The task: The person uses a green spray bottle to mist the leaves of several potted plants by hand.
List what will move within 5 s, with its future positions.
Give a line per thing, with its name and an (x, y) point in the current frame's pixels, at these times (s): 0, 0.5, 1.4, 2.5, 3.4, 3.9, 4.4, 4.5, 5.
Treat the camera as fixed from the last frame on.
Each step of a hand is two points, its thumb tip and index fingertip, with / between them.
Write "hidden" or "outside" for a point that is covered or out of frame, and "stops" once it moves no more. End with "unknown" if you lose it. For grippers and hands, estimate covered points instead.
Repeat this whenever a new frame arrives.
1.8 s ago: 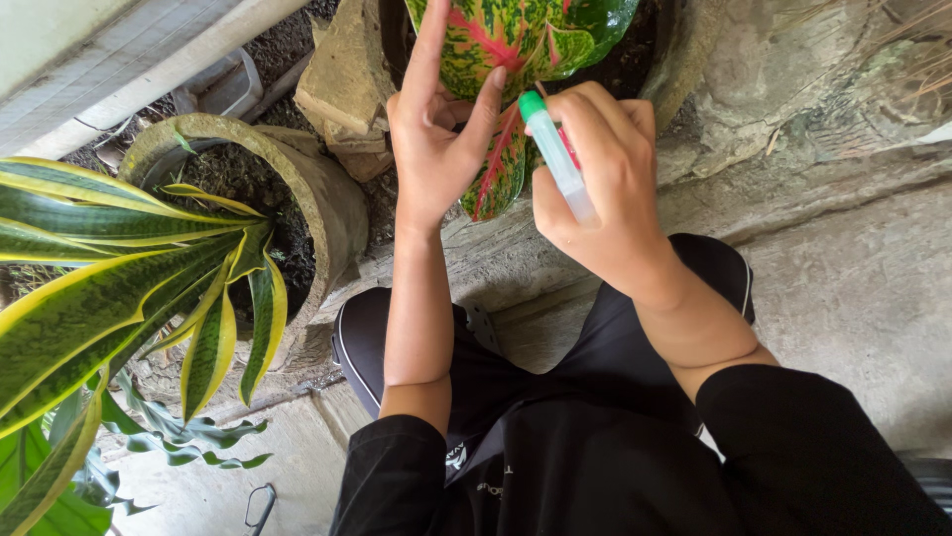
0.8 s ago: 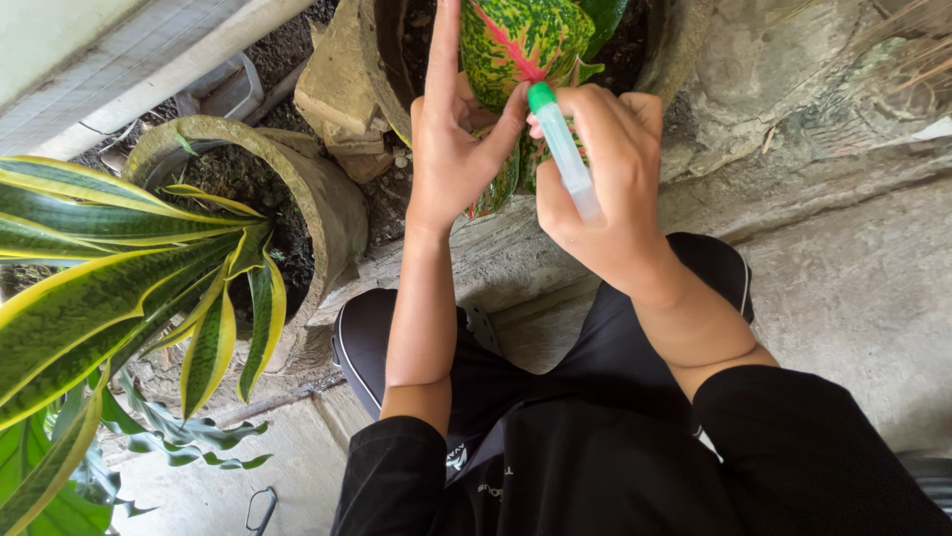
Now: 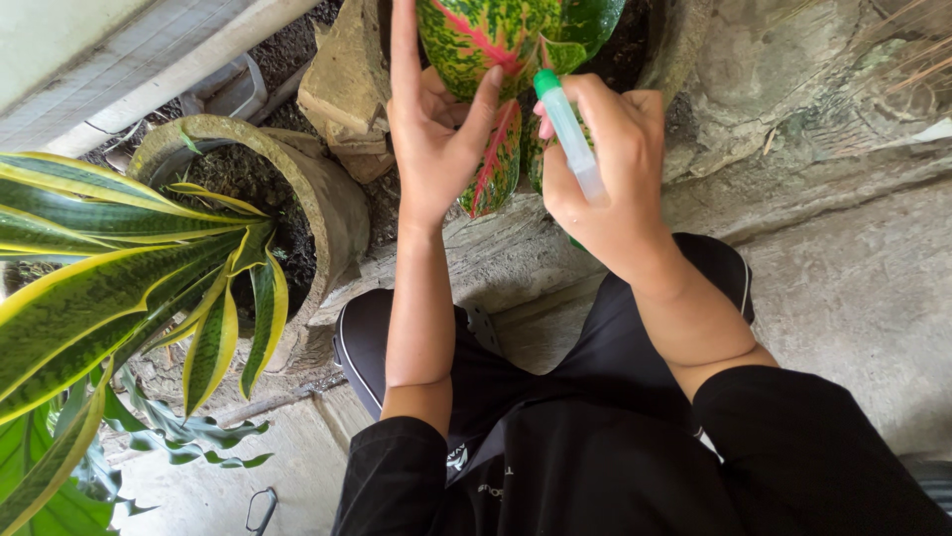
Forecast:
green spray bottle: (576, 149) (558, 154) (543, 154) (543, 172) (573, 148) (577, 146) (568, 150) (578, 147) (590, 139)
left hand: (494, 73)/outside (443, 47)/(321, 5) (480, 82)/(431, 8) (498, 95)/(408, 3) (501, 99)/(423, 5) (487, 93)/(402, 7) (466, 74)/(362, 8) (457, 63)/(364, 4) (428, 53)/(393, 20)
right hand: (564, 142)/(545, 120) (548, 147)/(532, 120) (534, 151)/(523, 119) (531, 163)/(519, 129) (559, 139)/(544, 120) (566, 137)/(553, 114) (549, 140)/(542, 124) (559, 132)/(554, 125) (581, 128)/(565, 118)

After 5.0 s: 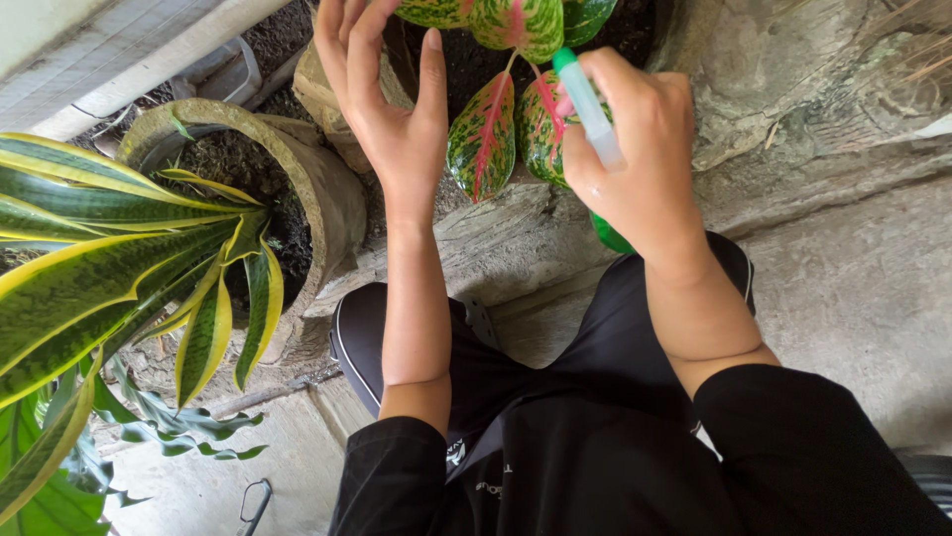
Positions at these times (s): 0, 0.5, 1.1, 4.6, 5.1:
green spray bottle: (598, 131) (630, 133) (508, 269) (717, 160) (732, 185)
left hand: (433, 39)/(397, 4) (405, 39)/(411, 58) (372, 187)/(373, 187) unknown
right hand: (589, 119)/(573, 108) (617, 114)/(598, 92) (487, 282)/(441, 270) (645, 156)/(626, 135) (694, 172)/(669, 169)

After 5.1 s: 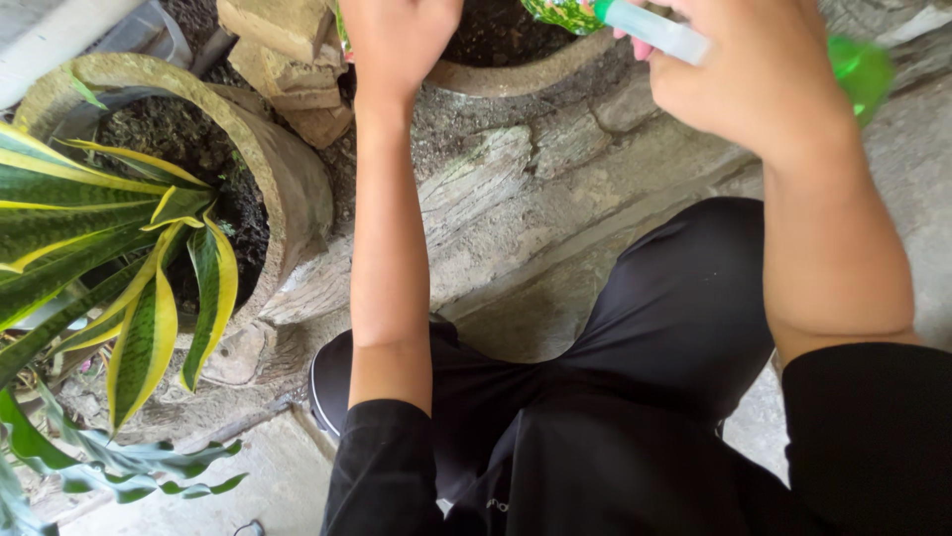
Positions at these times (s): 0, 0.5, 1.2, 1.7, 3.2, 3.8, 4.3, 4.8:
green spray bottle: (707, 48) (667, 124) (598, 119) (561, 154) hidden hidden hidden hidden
right hand: (664, 42)/(637, 42) (640, 74)/(630, 56) (566, 108)/(543, 79) (549, 140)/(503, 113) unknown

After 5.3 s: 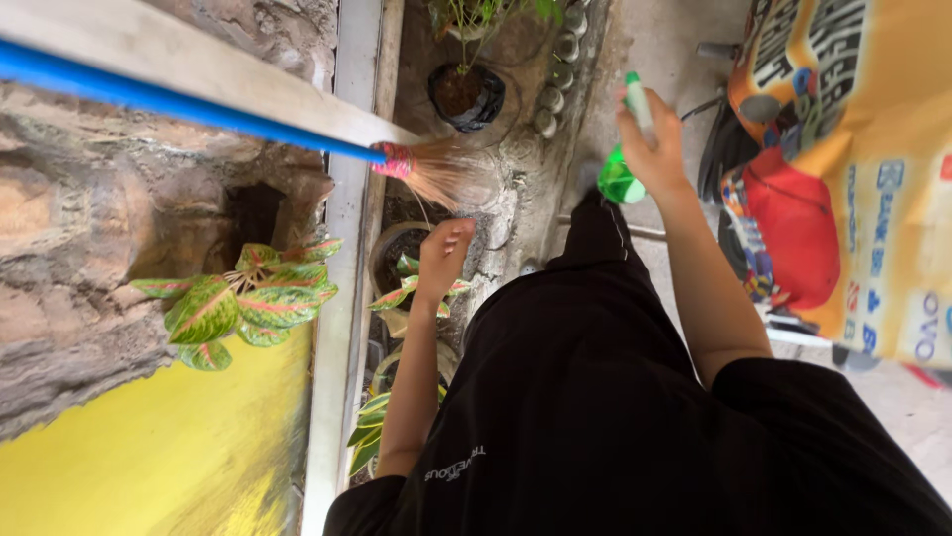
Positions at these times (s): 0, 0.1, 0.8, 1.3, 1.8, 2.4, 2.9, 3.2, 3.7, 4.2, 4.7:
green spray bottle: (629, 146) (617, 117) (557, 45) (622, 39) (660, 32) (613, 58) (545, 74) (542, 79) (524, 68) stops
left hand: (468, 231)/(471, 223) (480, 200)/(481, 194) (470, 14)/outside (538, 36)/(524, 20) (564, 57)/(553, 45) (522, 106)/(512, 95) (499, 110)/(494, 100) (491, 116)/(488, 106) (483, 115)/(480, 108) (481, 113)/(479, 108) (490, 104)/(481, 91)
right hand: (622, 105)/(622, 92) (602, 80)/(600, 72) (531, 23)/(529, 18) (597, 18)/(595, 14) (636, 4)/(636, 3) (582, 50)/(590, 29) (529, 56)/(534, 34) (520, 63)/(523, 41) (502, 51)/(502, 29) (491, 55)/(491, 36) (504, 58)/(500, 43)

